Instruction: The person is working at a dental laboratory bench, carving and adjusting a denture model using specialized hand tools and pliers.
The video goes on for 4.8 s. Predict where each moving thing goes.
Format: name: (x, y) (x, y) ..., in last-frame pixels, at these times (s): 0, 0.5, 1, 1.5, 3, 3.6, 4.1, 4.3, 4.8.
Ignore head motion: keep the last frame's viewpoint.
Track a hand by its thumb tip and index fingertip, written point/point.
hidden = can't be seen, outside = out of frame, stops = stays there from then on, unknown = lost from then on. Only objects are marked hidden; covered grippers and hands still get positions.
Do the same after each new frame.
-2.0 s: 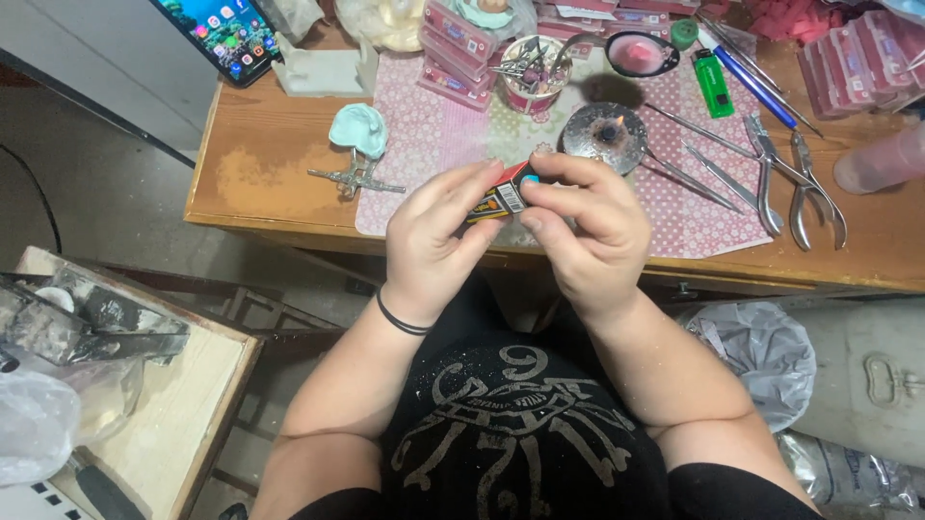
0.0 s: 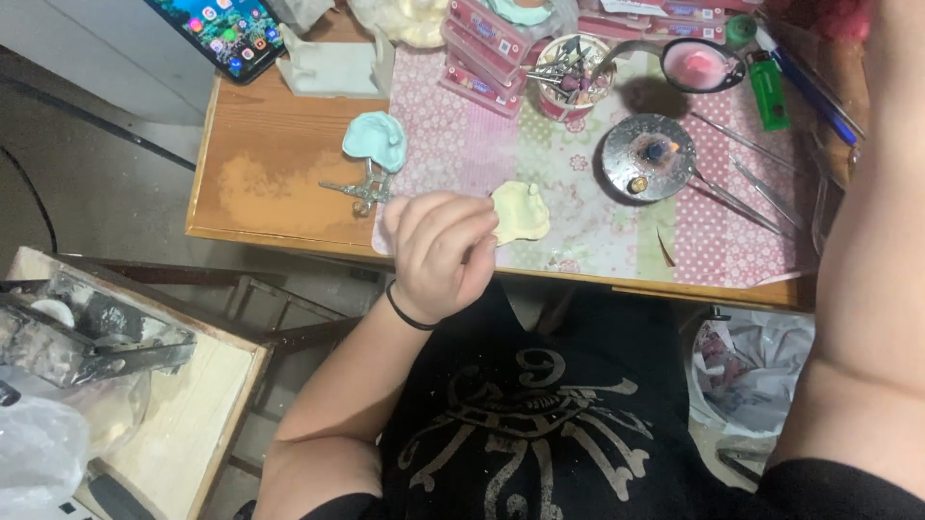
cream plaster dental cast: (520, 211) (521, 225) (519, 238) (524, 249) (532, 247) (525, 235) (517, 222) (516, 216) (510, 217)
blue dental cast on metal articulator: (373, 150) (373, 150) (373, 150) (373, 150) (373, 150) (372, 155) (364, 148) (403, 182) (442, 220)
left hand: (500, 237)/(500, 215) (537, 247)/(510, 172) (509, 243)/(501, 215) (524, 241)/(513, 225) (521, 246)/(511, 220) (412, 197)/(351, 120) (398, 181)/(356, 122) (432, 221)/(386, 143) (468, 275)/(419, 176)

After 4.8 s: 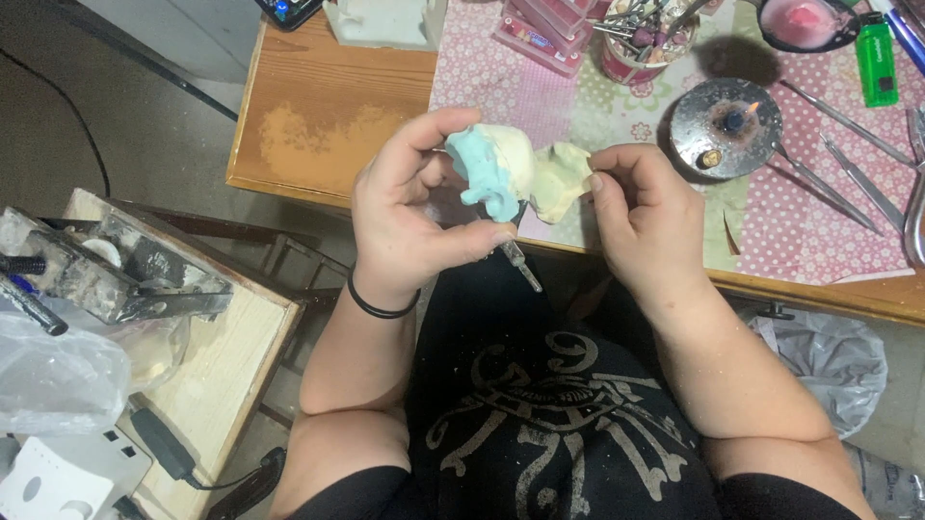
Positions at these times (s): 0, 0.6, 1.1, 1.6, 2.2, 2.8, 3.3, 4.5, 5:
cream plaster dental cast: (561, 179) (574, 150) (574, 150) (574, 150) (574, 150) (574, 150) (623, 187) (609, 172) (590, 172)
blue dental cast on metal articulator: (488, 173) (509, 193) (514, 203) (525, 205) (462, 154) (395, 73) (389, 100) stops
flat metal carving knife: (864, 183) (864, 183) (864, 183) (864, 183) (864, 183) (864, 183) (853, 159) (702, 261) (676, 268)
left hand: (513, 234)/(469, 119) (547, 230)/(478, 159) (548, 235)/(484, 169) (531, 209)/(509, 189) (489, 182)/(440, 111) (484, 146)/(451, 89) (565, 198)/(547, 167) (583, 187)/(588, 150) (580, 195)/(586, 158)
right hand: (600, 179)/(597, 166) (532, 224)/(548, 167) (545, 226)/(552, 183) (579, 224)/(564, 182) (665, 210)/(643, 198) (892, 178)/(902, 167) (876, 201)/(871, 177) (620, 229)/(643, 224) (597, 238)/(628, 251)

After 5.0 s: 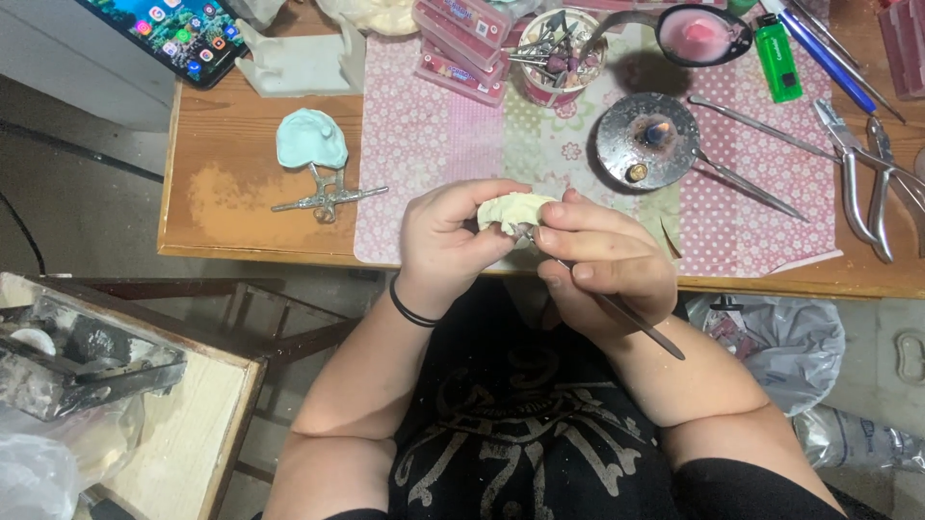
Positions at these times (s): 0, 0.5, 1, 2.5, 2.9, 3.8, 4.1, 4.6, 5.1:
cream plaster dental cast: (513, 212) (515, 216) (512, 215) (512, 219) (522, 230) (520, 234) (529, 237) (518, 246) (305, 288)
flat metal carving knife: (610, 296) (605, 303) (598, 309) (550, 266) (639, 302) (631, 295) (663, 281) (655, 320) (449, 283)
left hand: (519, 222)/(518, 187) (522, 225)/(518, 191) (515, 224)/(513, 193) (514, 224)/(517, 195) (520, 229)/(527, 199) (517, 227)/(526, 198) (519, 230)/(532, 199) (491, 234)/(498, 197) (325, 226)/(310, 156)
right hand: (537, 268)/(568, 278) (537, 269)/(565, 283) (530, 267)/(554, 282) (532, 270)/(554, 285) (553, 277)/(586, 281) (549, 262)/(581, 274) (583, 258)/(611, 254) (625, 309)/(583, 269) (415, 311)/(451, 250)

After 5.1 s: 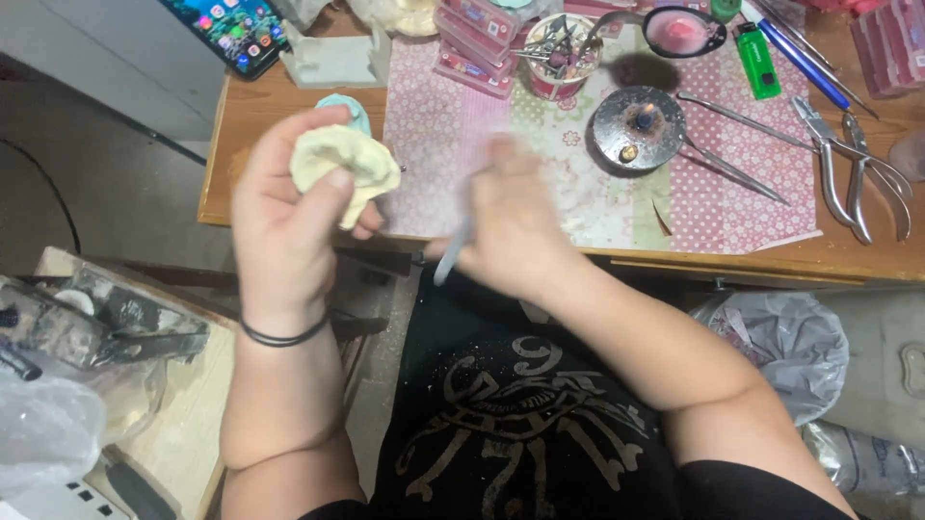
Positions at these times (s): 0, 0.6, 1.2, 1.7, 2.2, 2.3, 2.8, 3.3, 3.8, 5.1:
cream plaster dental cast: (344, 168) (396, 187) (475, 213) (494, 223) (502, 224) (502, 224) (488, 241) (504, 263) (516, 276) (490, 198)
flat metal carving knife: (455, 246) (519, 314) (592, 268) (618, 276) (623, 271) (622, 270) (606, 280) (612, 273) (616, 275) (654, 235)
left hand: (351, 172)/(342, 114) (412, 254)/(378, 140) (473, 288)/(461, 159) (480, 266)/(485, 167) (494, 295)/(495, 180) (495, 296)/(497, 184) (514, 316)/(470, 205) (538, 332)/(492, 216) (538, 324)/(503, 231) (500, 237)/(481, 167)
right hand: (423, 274)/(458, 223) (463, 294)/(466, 286) (521, 234)/(569, 228) (543, 260)/(603, 249) (554, 254)/(599, 246) (556, 254)/(600, 246) (539, 255)/(575, 255) (545, 238)/(596, 240) (548, 250)/(597, 254) (633, 211)/(655, 193)

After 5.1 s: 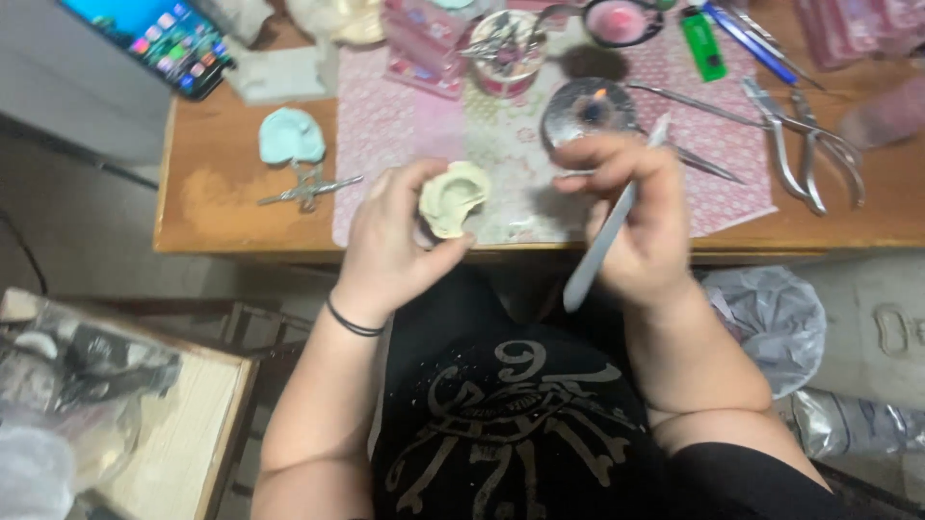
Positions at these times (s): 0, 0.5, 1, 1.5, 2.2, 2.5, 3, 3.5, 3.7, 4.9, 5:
cream plaster dental cast: (455, 199) (457, 190) (554, 146) stops
flat metal carving knife: (614, 224) (669, 134) hidden hidden hidden hidden hidden hidden hidden outside outside
clear plastic bag: (35, 469) (35, 469) (35, 469) (35, 469) (24, 498) (26, 491) (48, 482) (5, 495) (26, 452) (204, 371) (204, 371)
pink denture with teeth: hidden hidden hidden (71, 393) hidden hidden hidden (106, 428) (129, 380) (577, 68) (562, 79)
left hand: (468, 238)/(441, 169) (438, 235)/(418, 162) (325, 318)/(315, 283) (116, 429)/(114, 425) (158, 453)/(146, 470) (99, 480)/(54, 452) (153, 440)/(79, 432) (151, 437)/(27, 454) (182, 413)/(69, 403) (590, 78)/(575, 29) (564, 74)/(563, 46)
right hand: (592, 201)/(611, 182) (703, 158)/(697, 162) (619, 252)/(625, 250) (204, 472)/(166, 483) (194, 404)/(153, 379) (176, 383)/(152, 389) (129, 403)/(141, 412) (90, 421)/(119, 414) (140, 380)/(157, 383) (604, 77)/(602, 76) (592, 85)/(594, 77)

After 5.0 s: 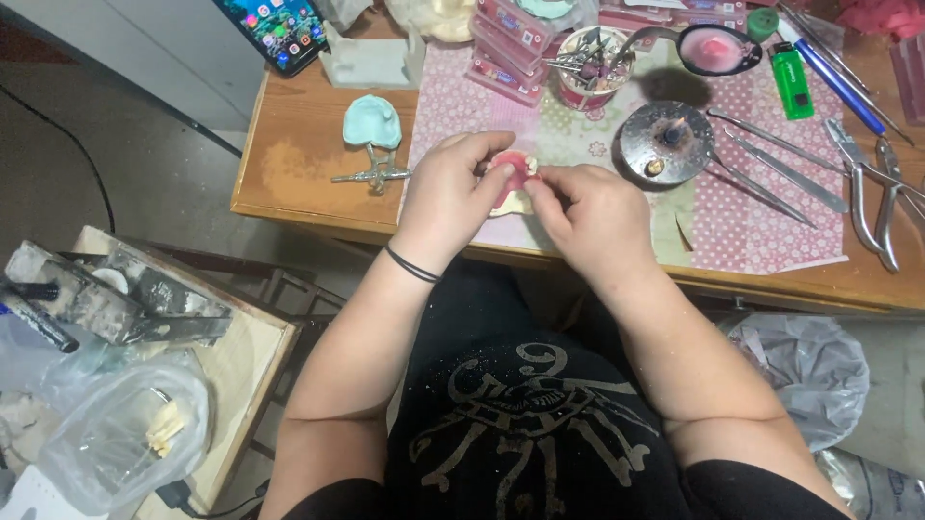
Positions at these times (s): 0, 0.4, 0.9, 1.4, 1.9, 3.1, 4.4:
cream plaster dental cast: (512, 198) (493, 206) (521, 200) (516, 218) (517, 225) (509, 212) (507, 223)
pink denture with teeth: (512, 169) (495, 179) (502, 208) (502, 224) (501, 230) (496, 224) (493, 233)
left hand: (512, 167)/(513, 140) (489, 170)/(492, 154) (498, 224)/(507, 183) (501, 239)/(500, 195) (495, 231)/(503, 196) (502, 215)/(501, 188) (495, 224)/(497, 202)
right hand: (533, 182)/(539, 173) (496, 204)/(517, 174) (515, 213)/(512, 184) (514, 215)/(511, 194) (518, 218)/(514, 198) (512, 234)/(542, 179) (510, 238)/(511, 200)

